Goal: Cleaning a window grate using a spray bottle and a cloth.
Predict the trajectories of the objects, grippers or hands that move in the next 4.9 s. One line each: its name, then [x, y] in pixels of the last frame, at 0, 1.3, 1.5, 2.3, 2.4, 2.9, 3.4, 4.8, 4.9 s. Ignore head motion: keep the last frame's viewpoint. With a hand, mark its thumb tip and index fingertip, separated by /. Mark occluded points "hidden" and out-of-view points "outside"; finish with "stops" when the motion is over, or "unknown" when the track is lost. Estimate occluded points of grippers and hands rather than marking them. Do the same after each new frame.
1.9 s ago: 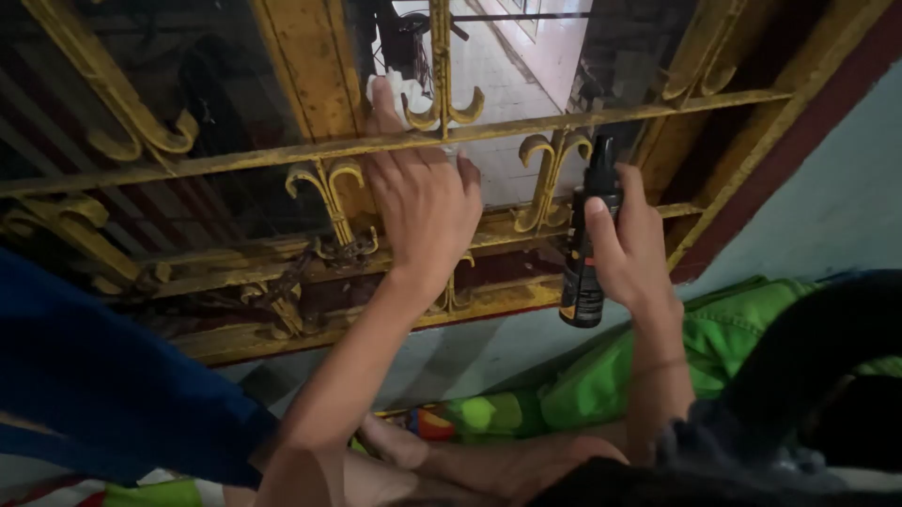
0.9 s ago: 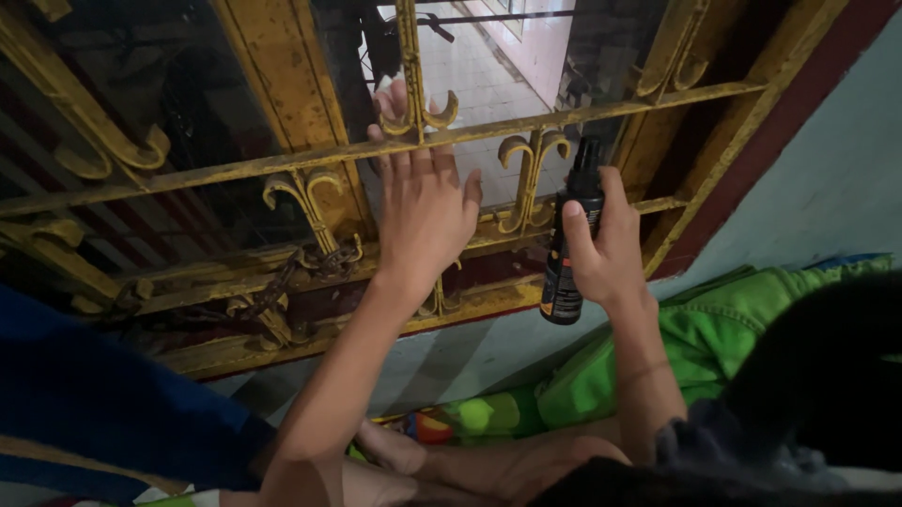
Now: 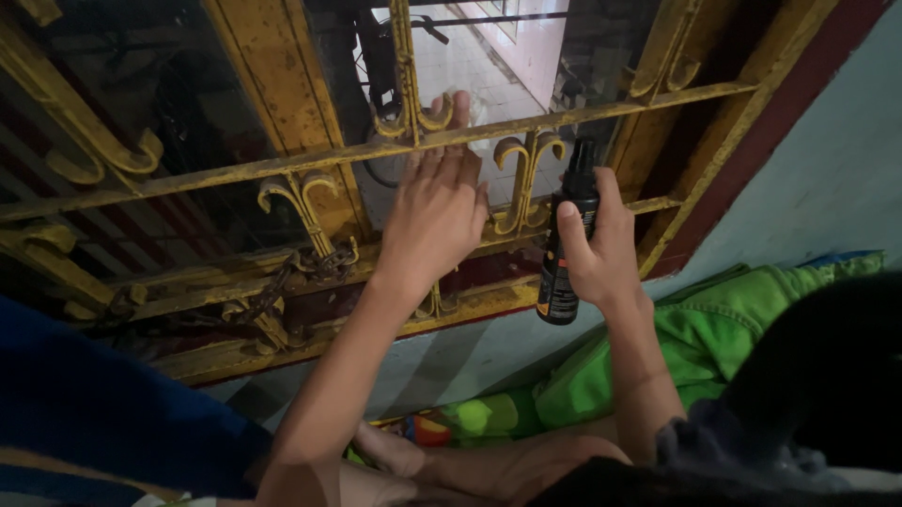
black spray bottle: [567, 237] [550, 117] [546, 113] [538, 119] [539, 119] [597, 214] [599, 229] [596, 238] [594, 237]
small white cloth: [469, 121] [404, 109] [404, 107] [407, 107] [408, 107] [410, 107] [363, 102] [528, 97] [530, 92]
left hand: [477, 184]/[461, 147] [471, 188]/[420, 106] [471, 185]/[417, 105] [470, 185]/[423, 109] [470, 185]/[422, 108] [468, 187]/[422, 113] [458, 169]/[386, 98] [512, 150]/[543, 86] [516, 152]/[544, 93]
right hand: [562, 201]/[573, 177] [545, 159]/[513, 76] [534, 157]/[509, 74] [524, 160]/[504, 74] [528, 161]/[508, 76] [561, 179]/[589, 112] [570, 202]/[591, 181] [569, 218]/[594, 221] [567, 218]/[594, 223]

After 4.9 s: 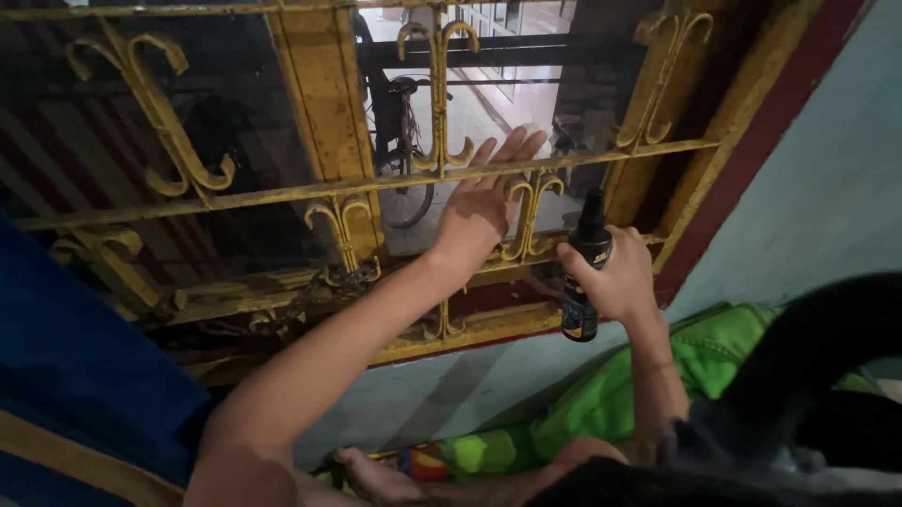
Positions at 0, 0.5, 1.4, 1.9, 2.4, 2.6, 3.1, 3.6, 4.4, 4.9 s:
small white cloth: [530, 144] [523, 146] [485, 139] [457, 132] [425, 143] [413, 141] [404, 137] [428, 143] [508, 139] [553, 125]
left hand: [517, 192]/[541, 145] [496, 202]/[534, 151] [495, 190]/[486, 127] [499, 201]/[464, 132] [489, 193]/[456, 139] [490, 186]/[442, 136] [483, 178]/[428, 127] [492, 197]/[448, 137] [491, 192]/[512, 146] [526, 157]/[531, 129]

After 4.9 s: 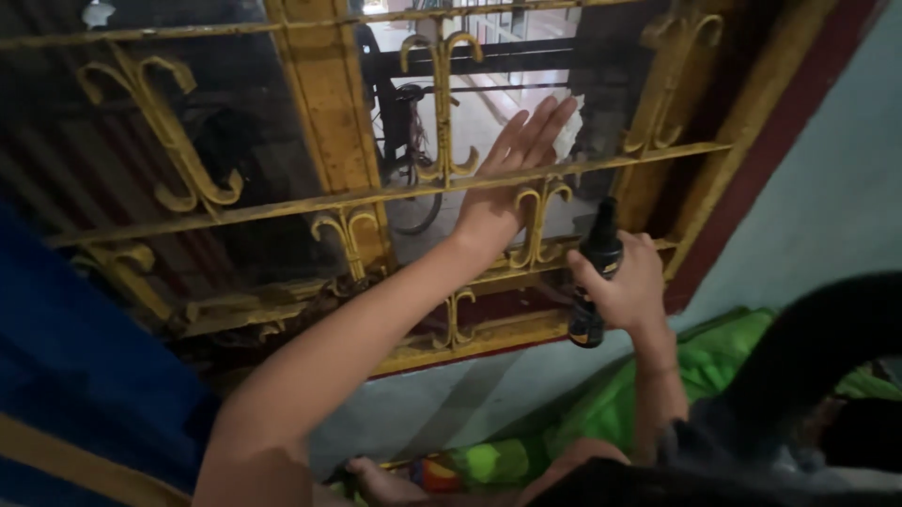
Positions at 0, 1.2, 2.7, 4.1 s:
small white cloth: [561, 130] [613, 174] [485, 140] [448, 154]
left hand: [534, 162]/[539, 134] [576, 207]/[599, 183] [500, 203]/[487, 135] [490, 208]/[468, 148]

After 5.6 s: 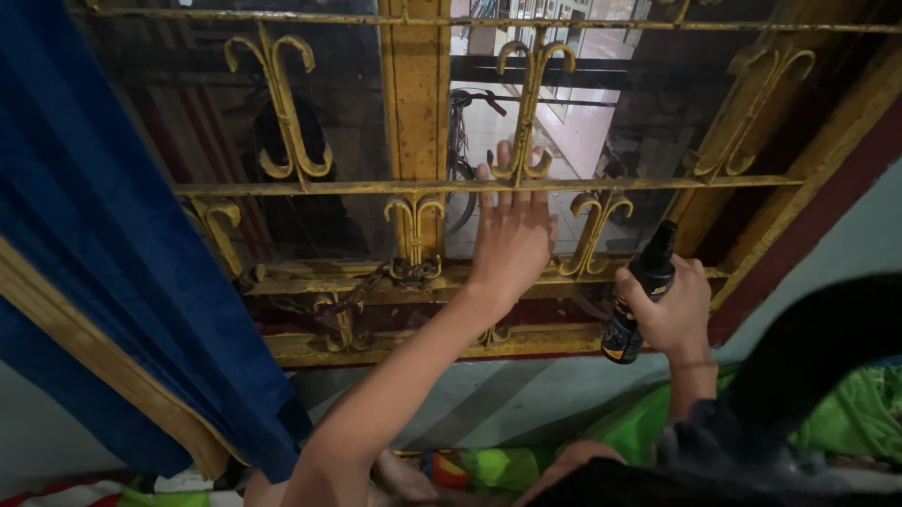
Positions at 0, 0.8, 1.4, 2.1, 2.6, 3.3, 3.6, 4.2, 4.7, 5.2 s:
black spray bottle: [641, 293] [640, 293] [640, 292] [641, 292] [641, 292] [641, 292] [641, 292] [640, 293] [641, 292] [674, 265]
small white cloth: [526, 162] [564, 176] [542, 156] [491, 158] [496, 158] [495, 157] [495, 158] [495, 157] [539, 160] [542, 159]
left hand: [548, 215]/[538, 154] [565, 222]/[593, 183] [555, 219]/[549, 155] [545, 209]/[516, 150] [546, 214]/[521, 151] [548, 213]/[522, 150] [546, 214]/[522, 151] [548, 214]/[522, 151] [555, 217]/[547, 155] [560, 220]/[550, 153]
right hand: [619, 271]/[635, 283] [618, 272]/[637, 282] [618, 275]/[639, 280] [618, 272]/[638, 285] [619, 275]/[638, 279] [618, 275]/[636, 282] [617, 275]/[634, 282] [615, 273]/[633, 282] [617, 274]/[635, 281] [639, 247]/[682, 221]

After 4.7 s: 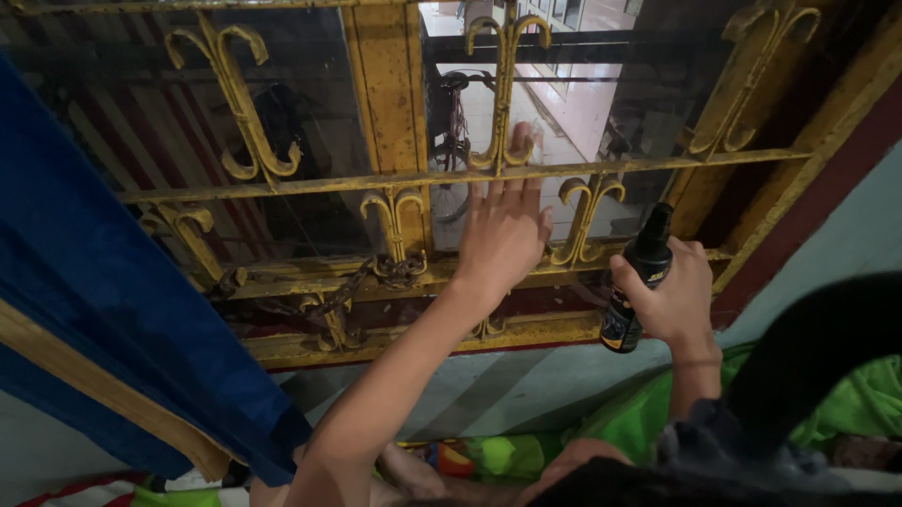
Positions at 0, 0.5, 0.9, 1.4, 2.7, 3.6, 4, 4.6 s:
black spray bottle: [640, 279] [673, 250] [652, 251] [632, 218] [628, 153] stops
right hand: [613, 261]/[634, 266] [635, 233]/[681, 202] [614, 237]/[648, 179] [613, 223]/[617, 190] [609, 203]/[583, 127] [606, 201]/[577, 131] [598, 198]/[578, 131] [605, 200]/[580, 132]

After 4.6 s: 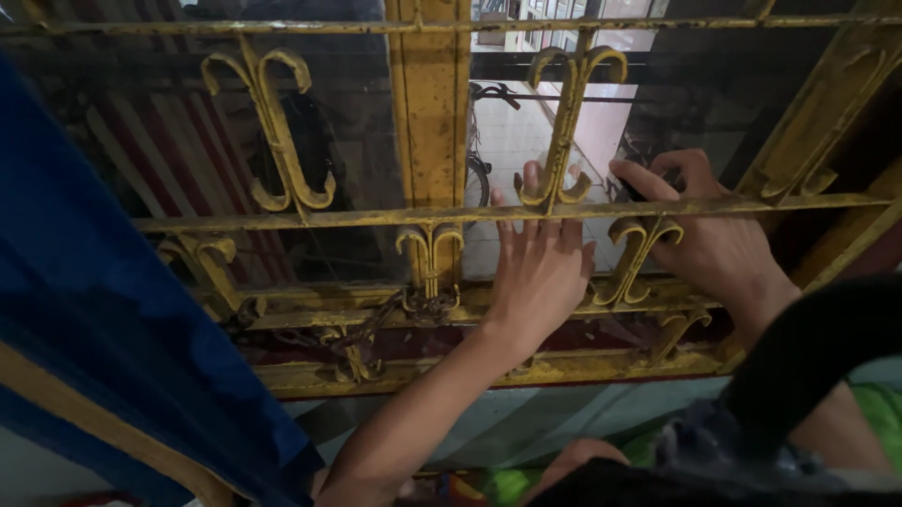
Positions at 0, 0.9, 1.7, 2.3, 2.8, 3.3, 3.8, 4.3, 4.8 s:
black spray bottle: [668, 187] [699, 249] [697, 264] [702, 266] stops
small white cloth: [551, 183] [542, 175] [566, 156] [588, 161] [635, 155] [557, 159] [602, 182] [641, 175] [590, 150]
left hand: [588, 244]/[573, 180] [583, 238]/[559, 167] [554, 229]/[588, 145] [553, 220]/[605, 155] [616, 203]/[649, 159] [604, 222]/[581, 143] [565, 237]/[606, 193] [621, 219]/[668, 168] [587, 202]/[612, 126]
right hand: [642, 237]/[619, 167] [655, 242]/[711, 188] [664, 264]/[697, 273] [671, 254]/[706, 269] stops

